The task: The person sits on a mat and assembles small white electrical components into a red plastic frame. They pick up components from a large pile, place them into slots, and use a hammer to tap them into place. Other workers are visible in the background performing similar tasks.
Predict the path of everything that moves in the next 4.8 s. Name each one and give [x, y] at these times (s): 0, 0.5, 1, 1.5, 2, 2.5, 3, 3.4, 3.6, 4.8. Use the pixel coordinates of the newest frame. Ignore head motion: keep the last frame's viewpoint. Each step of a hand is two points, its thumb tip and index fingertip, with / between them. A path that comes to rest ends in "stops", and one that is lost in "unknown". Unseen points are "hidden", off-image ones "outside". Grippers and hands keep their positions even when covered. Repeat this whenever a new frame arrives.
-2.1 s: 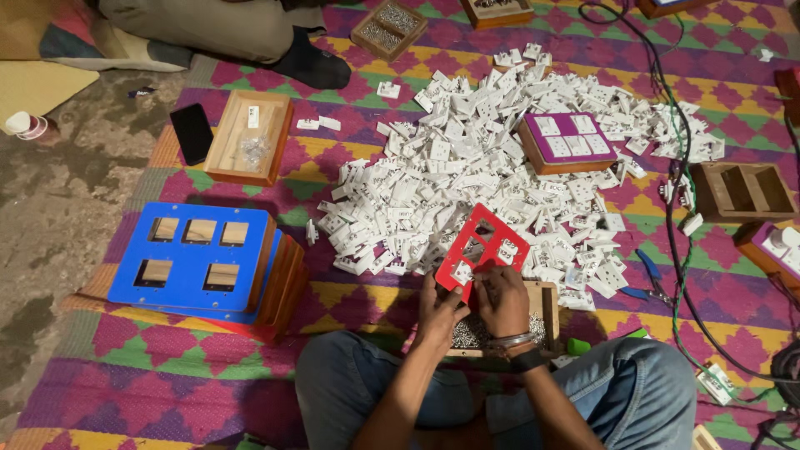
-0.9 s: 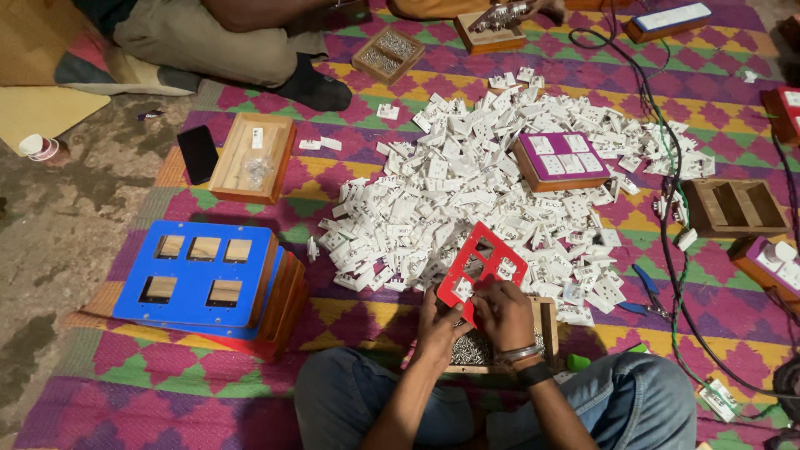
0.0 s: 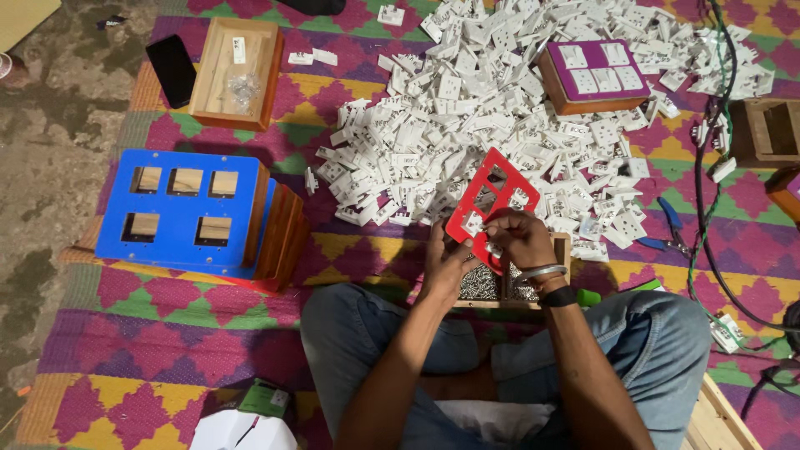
right hand: [491, 231]/[489, 232] [487, 231]/[488, 232] [489, 233]/[491, 232] [496, 236]/[492, 219] [496, 246]/[494, 238] [505, 242]/[500, 237] [501, 234]/[496, 234] [501, 232]/[498, 235] [497, 233]/[498, 231] [493, 232]/[496, 225]

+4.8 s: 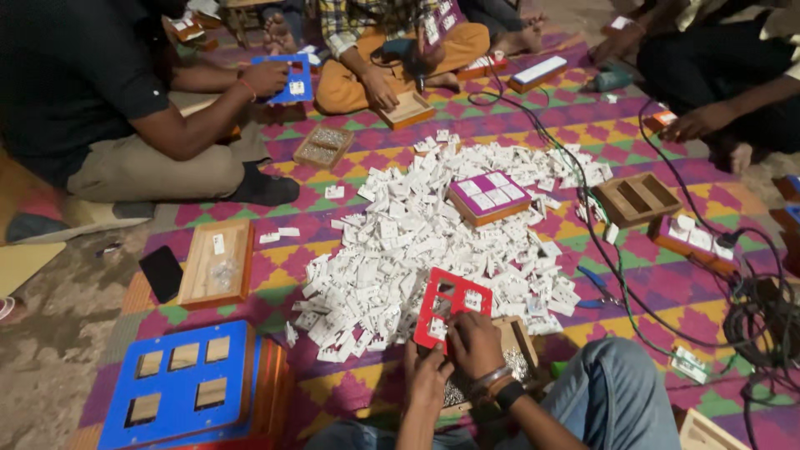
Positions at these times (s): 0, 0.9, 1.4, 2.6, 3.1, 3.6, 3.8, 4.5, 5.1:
right hand: [451, 328]/[453, 321] [448, 335]/[452, 329] [450, 333]/[453, 326] [457, 334]/[457, 326] [451, 337]/[459, 332] stops

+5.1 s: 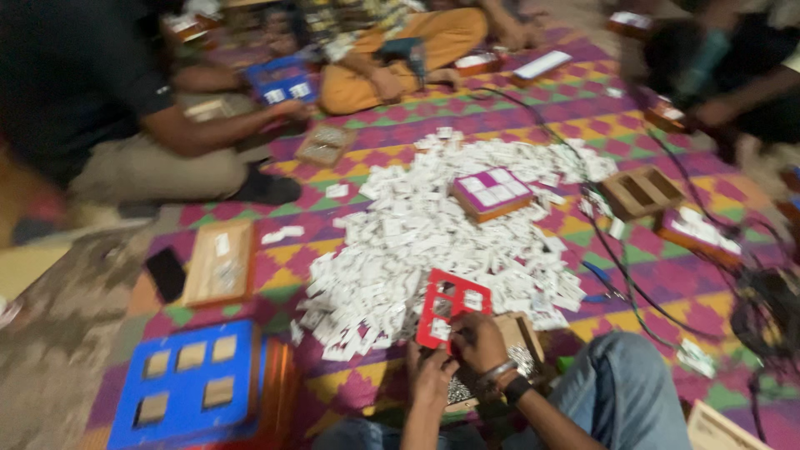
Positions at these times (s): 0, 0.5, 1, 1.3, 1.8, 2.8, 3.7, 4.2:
left hand: [446, 351]/[429, 330] [443, 349]/[425, 329] [443, 349]/[426, 328] [443, 348]/[424, 327] [443, 357]/[427, 332] [438, 356]/[418, 331] [456, 362]/[436, 345] [462, 353]/[441, 339]
right hand: [454, 339]/[457, 331] [454, 337]/[457, 333] [451, 337]/[459, 332] [451, 336]/[457, 328] [455, 343]/[457, 331] [459, 350]/[459, 339] [475, 352]/[486, 342] [479, 352]/[479, 325]

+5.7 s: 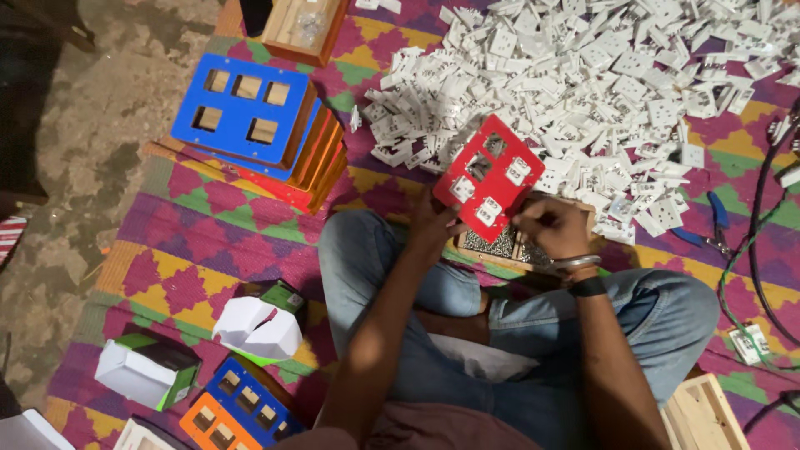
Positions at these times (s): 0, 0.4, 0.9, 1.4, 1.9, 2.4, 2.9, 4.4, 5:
red plastic switchboard frame: [489, 179] [478, 174] [486, 181] [498, 190] [496, 189] [497, 188] [500, 192] [476, 162] [450, 160]
left hand: [458, 207]/[447, 190] [453, 203]/[442, 186] [461, 208]/[452, 184] [471, 213]/[465, 186] [472, 212]/[464, 181] [469, 211]/[462, 179] [470, 213]/[466, 183] [440, 194]/[437, 174] [417, 206]/[410, 174]
right hand: [515, 222]/[521, 222] [540, 244]/[549, 227] [541, 217]/[542, 220] [517, 191]/[517, 186] [485, 187]/[484, 180] [486, 186]/[484, 180] [478, 188]/[480, 184] [590, 354]/[620, 336] [539, 413]/[602, 358]

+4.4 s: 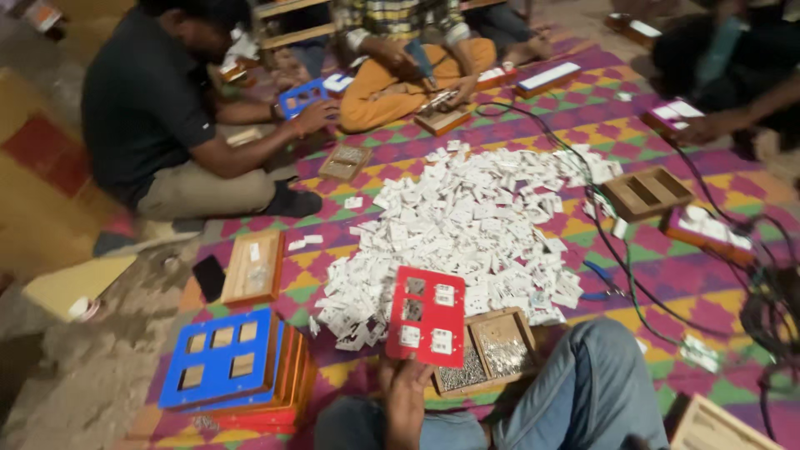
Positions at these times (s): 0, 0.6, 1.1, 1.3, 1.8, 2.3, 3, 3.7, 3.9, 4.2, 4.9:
red plastic switchboard frame: [426, 316] [406, 320] [398, 327] [395, 326] [390, 319] [393, 322] [398, 315] [401, 312] [404, 309] [408, 312] [412, 315]
left hand: [412, 353]/[402, 339] [398, 365]/[382, 343] [391, 372]/[370, 352] [388, 373]/[362, 352] [387, 367]/[361, 347] [390, 369]/[366, 348] [389, 361]/[364, 340] [395, 358]/[371, 336] [398, 361]/[373, 339] stops
right hand: [613, 442]/[619, 409] outside/[608, 427] outside/[618, 423] outside/[636, 425] outside/[661, 427] outside outside outside outside outside outside

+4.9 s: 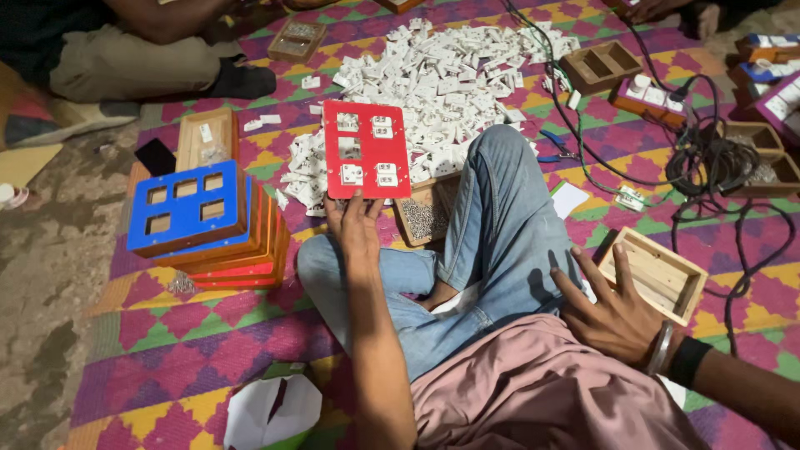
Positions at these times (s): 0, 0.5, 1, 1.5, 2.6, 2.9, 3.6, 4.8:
red plastic switchboard frame: [366, 150] [368, 159] [363, 156] [358, 164] [350, 178] stops
left hand: [360, 192]/[337, 177] [359, 198]/[338, 182] [359, 201]/[336, 186] [356, 204]/[332, 193] [352, 208]/[330, 200] [354, 206]/[332, 197] [350, 210]/[327, 201] [346, 206]/[325, 197]
right hand: [574, 322]/[571, 303] [583, 314]/[589, 301] [582, 320]/[582, 306] [584, 312]/[581, 297] [592, 327]/[589, 307] [600, 333]/[596, 313] [620, 370]/[620, 356] [753, 358]/[733, 341]

